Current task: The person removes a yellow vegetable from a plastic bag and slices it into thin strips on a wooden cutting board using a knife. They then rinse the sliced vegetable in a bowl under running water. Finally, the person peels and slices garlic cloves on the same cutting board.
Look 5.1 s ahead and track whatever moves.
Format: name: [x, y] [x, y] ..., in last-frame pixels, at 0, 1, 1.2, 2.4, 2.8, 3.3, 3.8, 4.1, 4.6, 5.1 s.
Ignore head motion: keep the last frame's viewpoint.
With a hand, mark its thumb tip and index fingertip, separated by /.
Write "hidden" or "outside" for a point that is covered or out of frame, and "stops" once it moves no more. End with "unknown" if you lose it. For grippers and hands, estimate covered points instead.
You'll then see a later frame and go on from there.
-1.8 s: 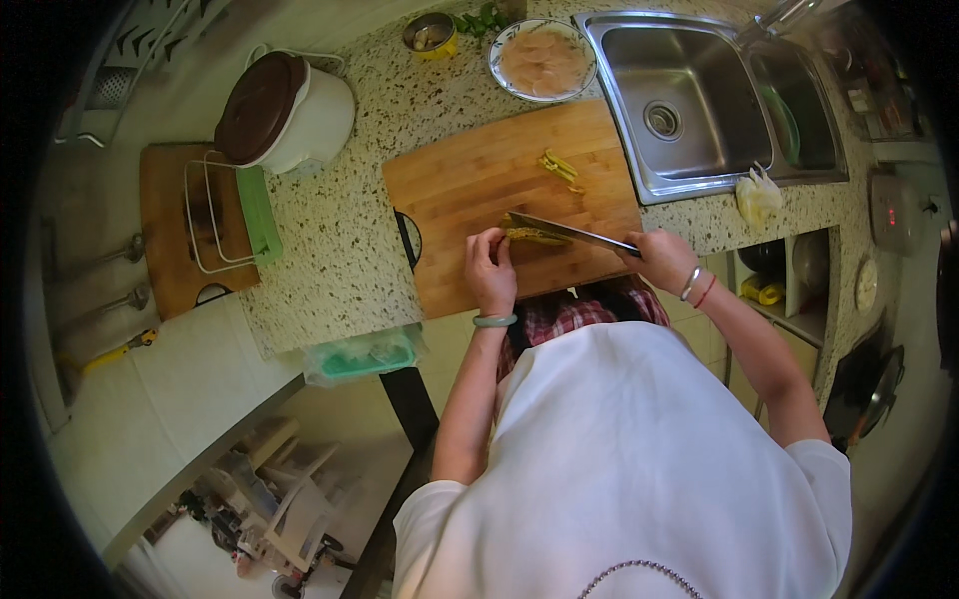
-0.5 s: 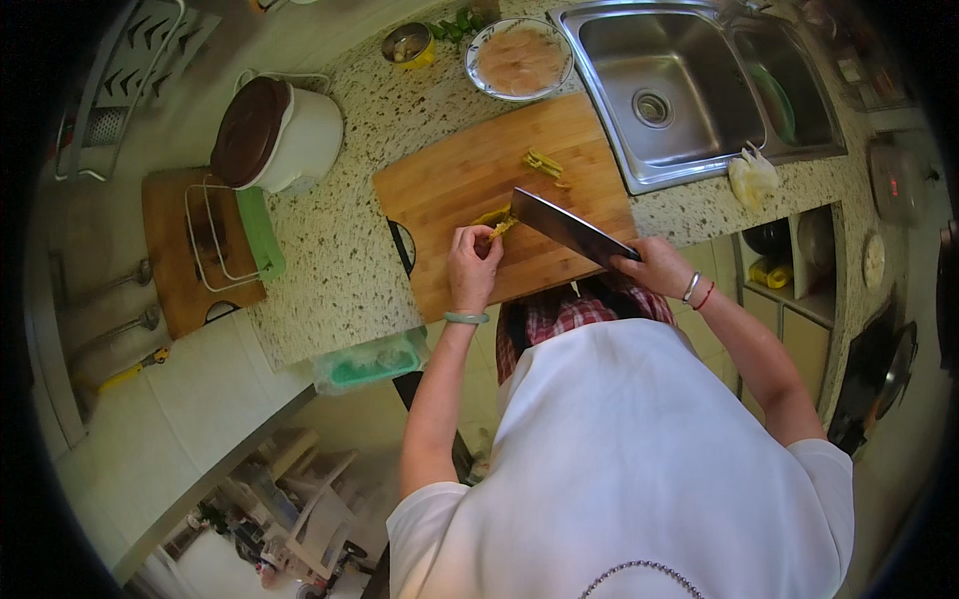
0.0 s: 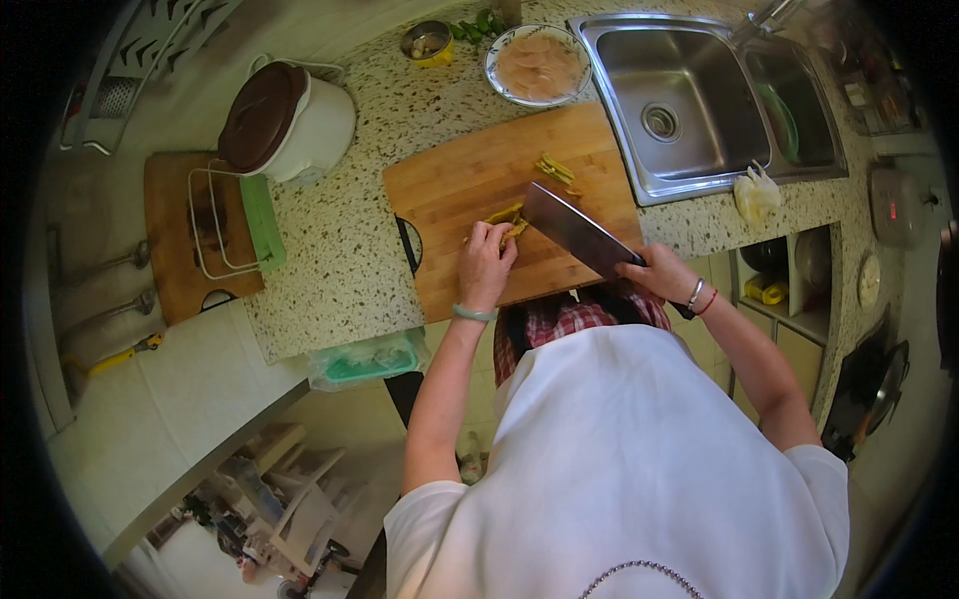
steel cleaver with black handle: [578, 234] [562, 250] [561, 251] [551, 246] [493, 270] [416, 332] [541, 205] [592, 217] [590, 220] [602, 211]
yellow pickled vegetable: [508, 222] [512, 215] [513, 215] [502, 213] [502, 213] [502, 213] [502, 213] [511, 202] [502, 192] [534, 191]
small yellow vegetable scrap: hidden [499, 248] [500, 252] [477, 252] [428, 289] [393, 350] hidden hidden hidden hidden
left hand: [509, 240]/[505, 230] [498, 252]/[493, 243] [498, 257]/[493, 246] [481, 253]/[477, 249] [431, 289]/[428, 286] [392, 352]/[387, 354] [477, 233]/[468, 223] [504, 209]/[496, 196] [489, 200]/[483, 183] [531, 200]/[534, 194]
right hand: [619, 268]/[625, 272] [610, 276]/[621, 276] [607, 270]/[618, 270] [599, 266]/[612, 266] [544, 281]/[554, 277] [463, 326]/[477, 315] [594, 244]/[598, 241] [632, 259]/[635, 258] [632, 260]/[633, 257] [637, 255]/[640, 253]

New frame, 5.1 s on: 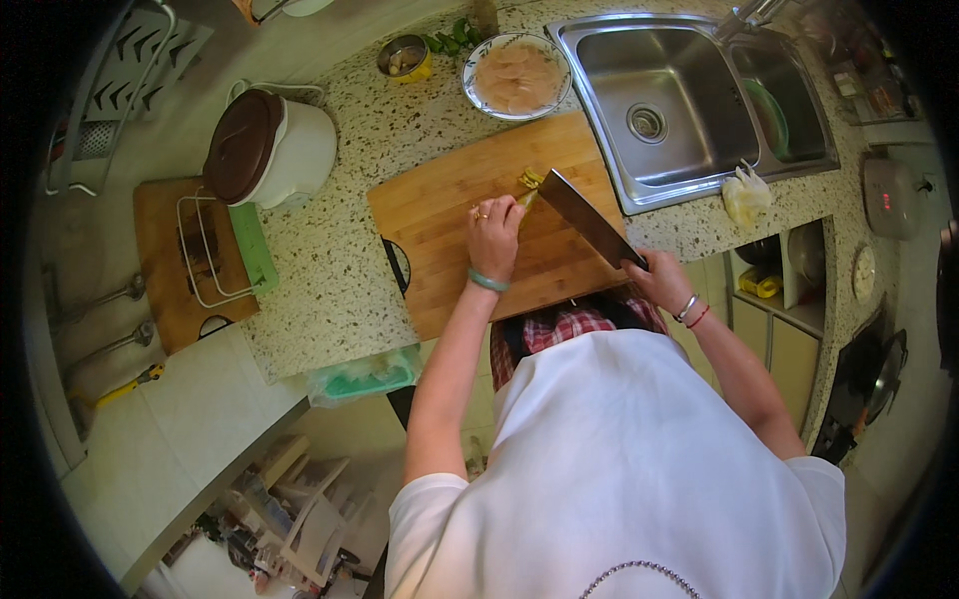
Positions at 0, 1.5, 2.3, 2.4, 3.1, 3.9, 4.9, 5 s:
steel cleaver with black handle: [589, 220] [585, 222] [583, 219] [582, 217] [575, 227] [551, 217] [549, 224] [548, 224]
left hand: [517, 215]/[519, 208] [514, 207]/[515, 202] [528, 248]/[535, 224] [532, 245]/[535, 220] [542, 239]/[537, 222] [537, 237]/[534, 220] [530, 239]/[526, 228] [530, 239]/[526, 227]
right hand: [625, 263]/[629, 261] [623, 266]/[625, 262] [623, 265]/[623, 259] [621, 262]/[621, 255] [620, 267]/[628, 264] [591, 256]/[603, 251] [592, 260]/[604, 262] [591, 261]/[603, 261]

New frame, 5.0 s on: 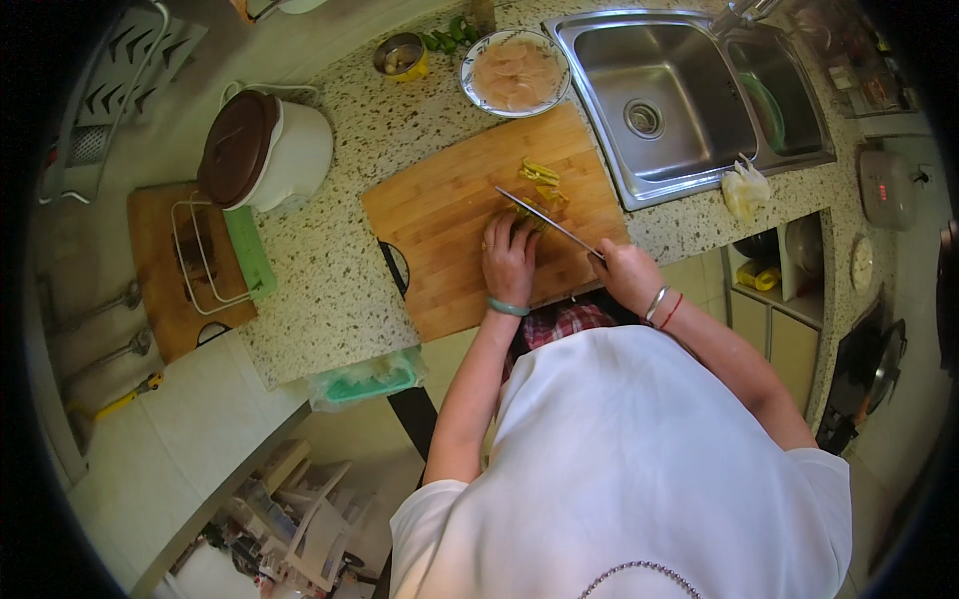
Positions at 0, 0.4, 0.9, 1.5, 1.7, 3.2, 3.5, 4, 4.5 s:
steel cleaver with black handle: [550, 222] [566, 213] [565, 211] [557, 230] [545, 228] [571, 239] [583, 220] [583, 240] [586, 206]
yellow pickled vegetable: [517, 219] [516, 217] [530, 215] [530, 217] [530, 220] [521, 224] [528, 217] [487, 230] [532, 215]
left hand: [532, 237]/[528, 225] [515, 248]/[527, 230] [529, 239]/[531, 227] [525, 229]/[519, 229] [524, 233]/[520, 234] [489, 226]/[480, 214] [538, 247]/[529, 226] [494, 245]/[480, 227] [532, 223]/[521, 210]
right hand: [594, 258]/[606, 258] [608, 251]/[618, 249] [605, 250]/[613, 248] [602, 259]/[616, 257] [592, 256]/[604, 253] [619, 264]/[629, 265] [622, 254]/[628, 254] [623, 266]/[635, 268] [623, 244]/[631, 247]

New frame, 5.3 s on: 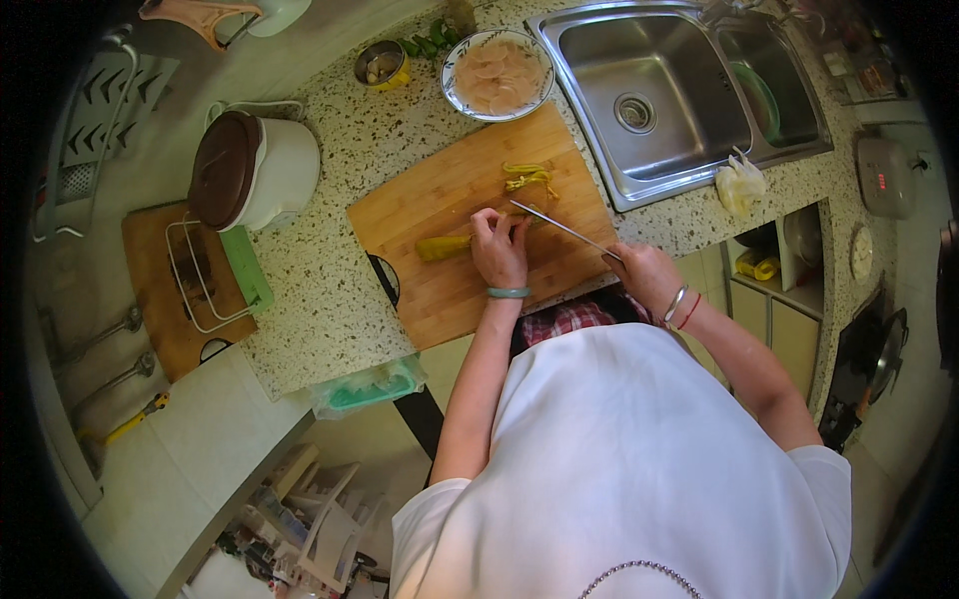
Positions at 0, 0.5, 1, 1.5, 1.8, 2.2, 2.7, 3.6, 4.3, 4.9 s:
steel cleaver with black handle: [565, 229] [511, 209] [535, 219] [507, 190] [531, 196] [538, 204] [522, 208] [529, 217] [506, 191] [525, 223]
left hand: [525, 219]/[513, 222] [523, 222]/[514, 224] [517, 223]/[509, 226] [517, 229]/[512, 224] [513, 228]/[509, 217] [517, 219]/[509, 219] [515, 218]/[509, 220] [507, 220]/[502, 221] stops
right hand: [607, 259]/[618, 259] [565, 236]/[570, 233] [579, 254]/[592, 253] [550, 223]/[561, 228] [574, 230]/[579, 228] [583, 242]/[592, 243] [571, 248]/[580, 246] [576, 255]/[588, 255] [551, 234]/[559, 233] [577, 254]/[586, 255]

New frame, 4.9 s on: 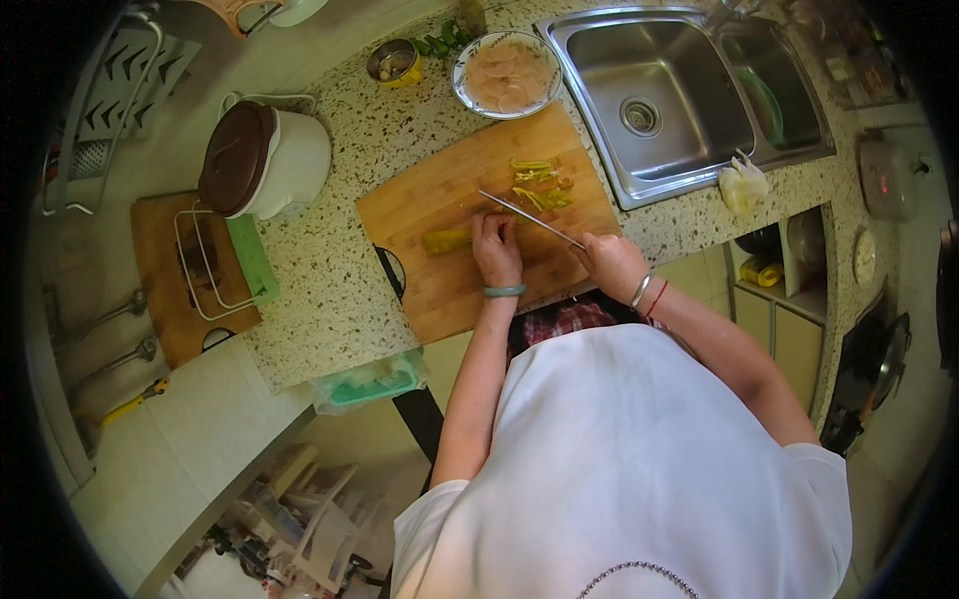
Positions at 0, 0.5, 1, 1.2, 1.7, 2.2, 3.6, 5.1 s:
steel cleaver with black handle: [532, 220] [507, 202] [518, 210] [521, 224] [544, 204] [553, 205] [560, 213] [518, 188]
yellow pickled vegetable piece: [447, 240] [447, 240] [447, 240] [460, 238] [468, 237] [474, 229] [518, 212] [514, 213]
left hand: [512, 219]/[506, 221] [513, 220]/[508, 223] [490, 235]/[486, 232] [461, 250]/[455, 241] [462, 240]/[462, 227] [472, 243]/[470, 222] [531, 210]/[523, 211] [527, 214]/[521, 215]
right hand: [582, 251]/[591, 253] [547, 234]/[561, 236] [561, 244]/[570, 241] [564, 251]/[577, 249] [582, 238]/[596, 243] [593, 241]/[604, 243] [601, 244]/[616, 248] [561, 230]/[566, 230]

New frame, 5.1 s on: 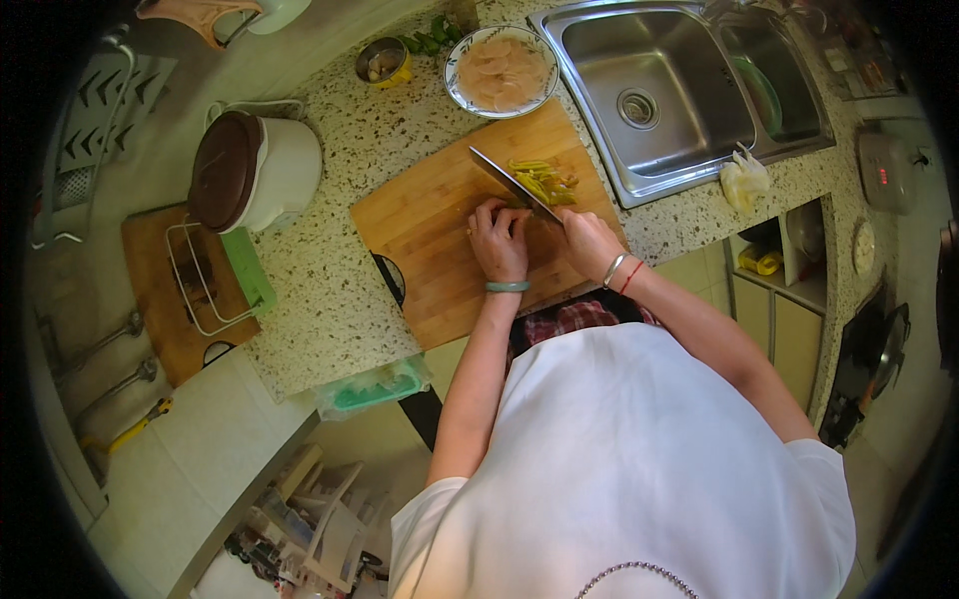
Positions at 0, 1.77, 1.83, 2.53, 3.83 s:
steel cleaver with black handle: [515, 187] [505, 182] [509, 183] [531, 199] [531, 214]
right hand: [561, 229]/[566, 229] [541, 223]/[551, 223] [544, 221]/[553, 222] [574, 239]/[583, 241] [590, 245]/[594, 241]

